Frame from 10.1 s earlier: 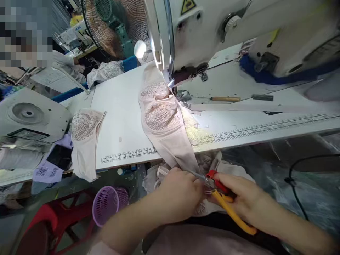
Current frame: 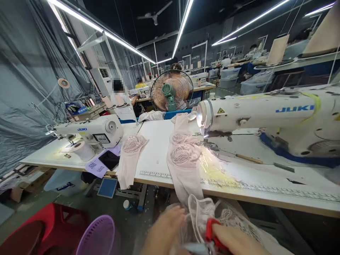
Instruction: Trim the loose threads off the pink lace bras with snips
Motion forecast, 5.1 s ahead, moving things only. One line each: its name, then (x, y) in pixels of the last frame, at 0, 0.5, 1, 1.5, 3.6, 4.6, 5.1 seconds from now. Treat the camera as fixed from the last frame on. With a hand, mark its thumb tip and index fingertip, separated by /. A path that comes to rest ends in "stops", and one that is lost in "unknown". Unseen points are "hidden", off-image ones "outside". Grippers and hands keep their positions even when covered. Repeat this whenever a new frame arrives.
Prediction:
red and yellow handled scissors: hidden hidden (225, 211) (224, 206) (231, 238) (243, 235) (242, 237)
pink lace bra: (201, 218) (202, 253) (218, 244) (224, 239) (213, 226) hidden hidden
left hand: (187, 241)/(190, 222) (172, 241)/(168, 252) (208, 224)/(211, 226) (223, 221)/(216, 222) (218, 205)/(205, 215) unknown

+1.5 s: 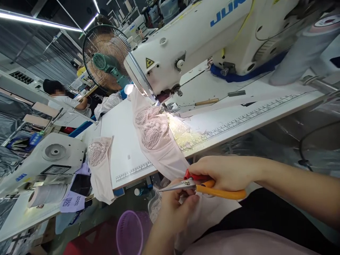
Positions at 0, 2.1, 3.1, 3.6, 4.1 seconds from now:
red and yellow handled scissors: (193, 185) (212, 199) (219, 200) stops
pink lace bra: (205, 214) (192, 207) hidden hidden (208, 213)
left hand: (199, 196)/(194, 198) (189, 184)/(185, 195) unknown
right hand: (203, 193)/(210, 185) (222, 223)/(228, 220) (201, 216)/(222, 205) unknown

